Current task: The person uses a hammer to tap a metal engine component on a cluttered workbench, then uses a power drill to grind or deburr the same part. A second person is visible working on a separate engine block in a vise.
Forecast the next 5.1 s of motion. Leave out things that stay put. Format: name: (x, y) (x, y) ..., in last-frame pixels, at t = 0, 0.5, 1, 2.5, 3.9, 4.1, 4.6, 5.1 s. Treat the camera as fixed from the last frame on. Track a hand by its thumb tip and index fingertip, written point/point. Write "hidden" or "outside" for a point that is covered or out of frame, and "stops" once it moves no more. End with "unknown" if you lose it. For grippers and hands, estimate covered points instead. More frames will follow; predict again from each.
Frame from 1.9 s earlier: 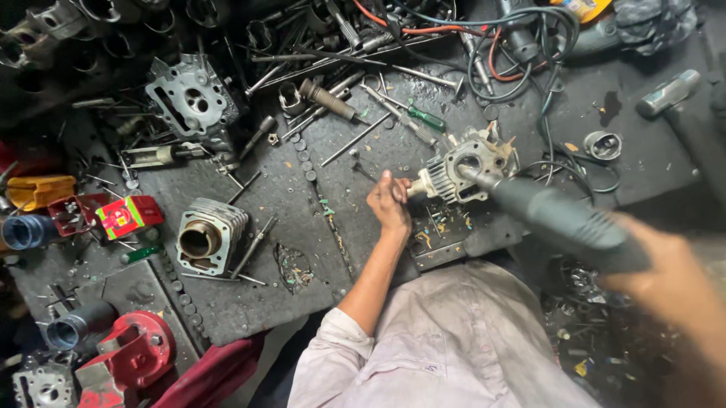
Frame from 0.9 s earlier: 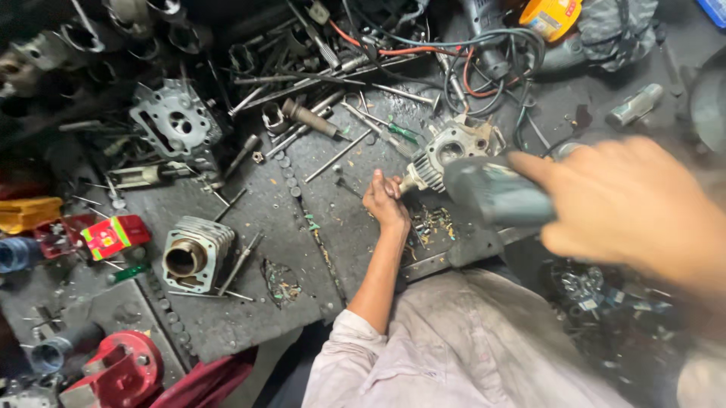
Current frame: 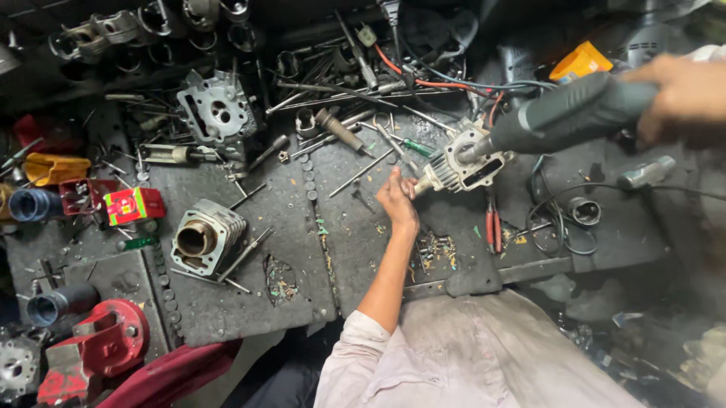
grey power drill: (561, 116) (465, 108) (541, 203) (551, 168) (546, 90) (498, 60) (517, 237) (621, 258)
left hand: (394, 169)/(403, 191) (392, 168)/(400, 190) (393, 167)/(398, 190) (393, 164)/(399, 186) (393, 160)/(399, 181) (392, 159)/(398, 179) (394, 161)/(400, 183) (465, 112)/(451, 128)
right hand: (646, 139)/(616, 109) (535, 85)/(526, 74) (610, 251)/(566, 175) (622, 210)/(579, 145) (624, 96)/(600, 83) (566, 48)/(549, 47) (565, 275)/(530, 196) (633, 320)/(634, 287)

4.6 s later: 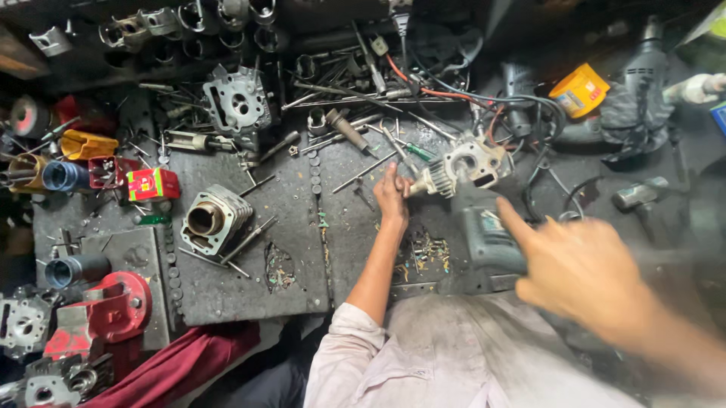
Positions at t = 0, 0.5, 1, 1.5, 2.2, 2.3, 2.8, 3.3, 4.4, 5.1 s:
grey power drill: (495, 238) (598, 270) (567, 226) (552, 156) (544, 199) (560, 174) (509, 197) (562, 198) (523, 247) (551, 225)
finned cylinder head with curved pipe: (465, 165) (453, 172) (458, 165) (454, 157) (449, 155) (447, 164) (452, 158) (454, 165) (452, 168) (447, 162)
left hand: (389, 163)/(394, 185) (456, 118)/(444, 133) (462, 101)/(448, 118) (461, 97)/(442, 123) (457, 91)/(445, 113) (453, 92)/(447, 110) (447, 90)/(439, 110) (463, 97)/(443, 123) (468, 105)/(449, 123) (461, 103)/(444, 118)
right hand: (537, 276)/(510, 200) (606, 330)/(609, 298) (582, 275)/(591, 230) (609, 195)/(572, 145) (580, 252)/(564, 182) (603, 225)/(583, 177) (563, 216)/(507, 176) (598, 239)/(565, 171) (534, 299)/(546, 235) (569, 278)/(568, 245)

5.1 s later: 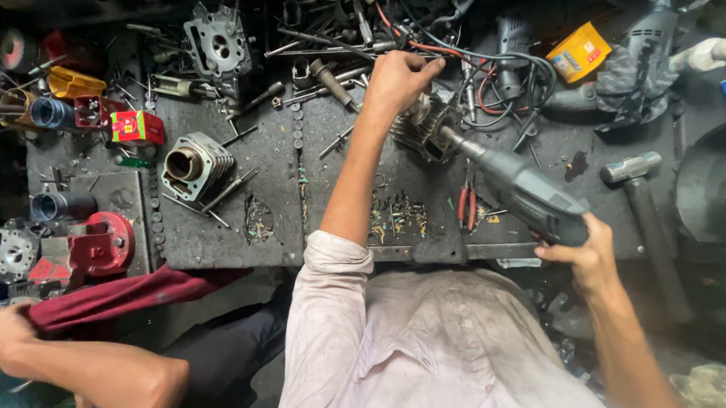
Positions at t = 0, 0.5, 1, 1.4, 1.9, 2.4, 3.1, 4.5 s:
grey power drill: (531, 198) (548, 159) (522, 208) (530, 200) (521, 127) (543, 120) (458, 132) (545, 133)
finned cylinder head with curved pipe: (427, 127) (424, 124) (420, 133) (417, 125) (414, 123) (415, 121) (409, 122) (434, 121)
left hand: (442, 61)/(426, 78) (451, 64)/(432, 83) (452, 57)/(439, 62) (408, 61)/(403, 87) (401, 58)/(396, 88) (411, 57)/(409, 84) (375, 56)/(376, 78) (426, 58)/(415, 78)
right hand: (543, 254)/(547, 220) (591, 216)/(582, 179) (529, 266)/(529, 239) (541, 263)/(542, 228) (562, 178)/(545, 127) (598, 171)/(570, 110) (496, 131)/(471, 106) (599, 175)/(569, 109)

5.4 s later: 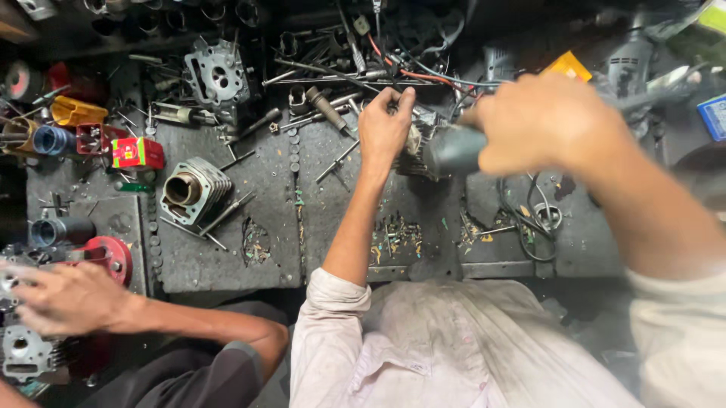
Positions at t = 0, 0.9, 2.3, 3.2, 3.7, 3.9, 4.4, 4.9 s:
grey power drill: (457, 150) (466, 118) (435, 168) (604, 247) (575, 251) (520, 225) (522, 215) (517, 182)
finned cylinder head with curved pipe: (419, 145) (424, 145) (422, 135) (420, 220) (412, 171) (421, 140) (417, 135) (417, 134)
left hand: (411, 85)/(403, 101) (410, 86)/(400, 109) (404, 93)/(394, 112) (377, 255)/(377, 241) (411, 203)/(384, 176) (416, 163)/(407, 133) (408, 163)/(403, 133) (408, 160)/(403, 130)
right hand: (511, 150)/(477, 123) (520, 119)/(495, 99) (469, 175)/(481, 160) (619, 317)/(623, 282) (585, 312)/(585, 281) (550, 282)/(546, 243) (548, 266)/(543, 224) (565, 224)/(546, 170)

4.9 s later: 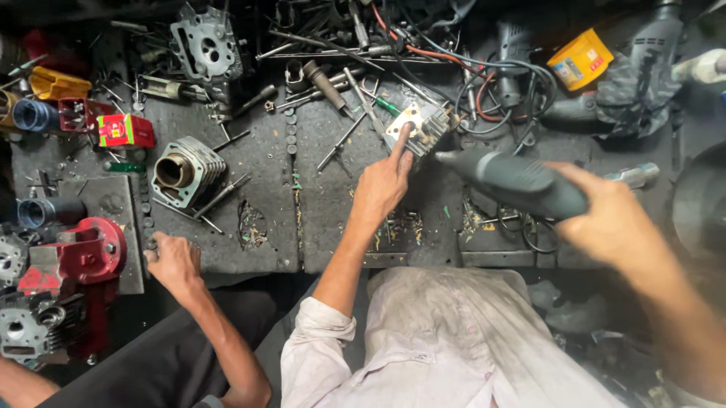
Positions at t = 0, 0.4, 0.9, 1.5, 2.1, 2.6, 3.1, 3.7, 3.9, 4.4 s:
grey power drill: (522, 185) (474, 231) (519, 228) (493, 224) (510, 213) (507, 218) (510, 219) (480, 238) (483, 242) (535, 244)
right hand: (569, 231)/(553, 174) (504, 285)/(498, 217) (534, 280)/(546, 227) (508, 276)/(508, 224) (531, 269)/(516, 247) (522, 272)/(508, 250) (527, 275)/(511, 250) (497, 276)/(505, 228) (499, 277)/(506, 230) (541, 294)/(559, 242)

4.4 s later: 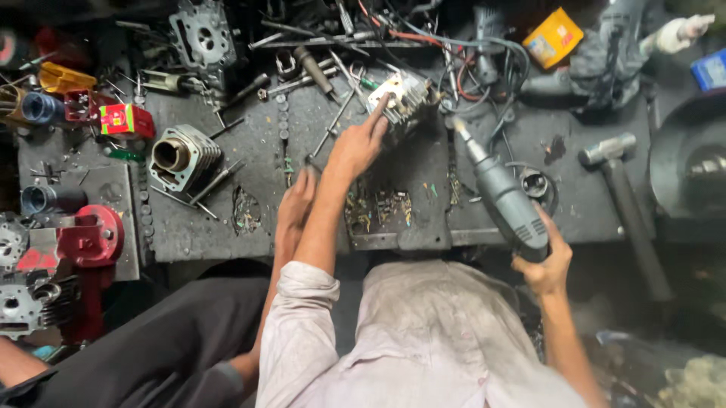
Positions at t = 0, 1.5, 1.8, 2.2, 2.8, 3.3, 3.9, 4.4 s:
grey power drill: (510, 206) (436, 191) (481, 208) (485, 185) (497, 187) (518, 191) (526, 201) (543, 204)
finned cylinder head with curved pipe: (402, 100) (416, 94) (403, 101) (402, 105) stops
long thin steel rod: (334, 124) (334, 124) (334, 124) (334, 124) (334, 124) (334, 124) (335, 122) (346, 105)
left hand: (384, 122)/(386, 94) (393, 112)/(393, 88) (383, 126)/(382, 99) (383, 132)/(382, 101) (393, 182)/(379, 156) (330, 198)/(321, 204) (330, 155)/(315, 136) (334, 137)/(341, 122)
right hand: (516, 255)/(533, 203) (470, 225)/(461, 197) (509, 251)/(502, 221) (500, 235)/(500, 204) (519, 240)/(506, 208) (536, 257)/(529, 218) (541, 268)/(532, 229) (550, 268)/(547, 235)

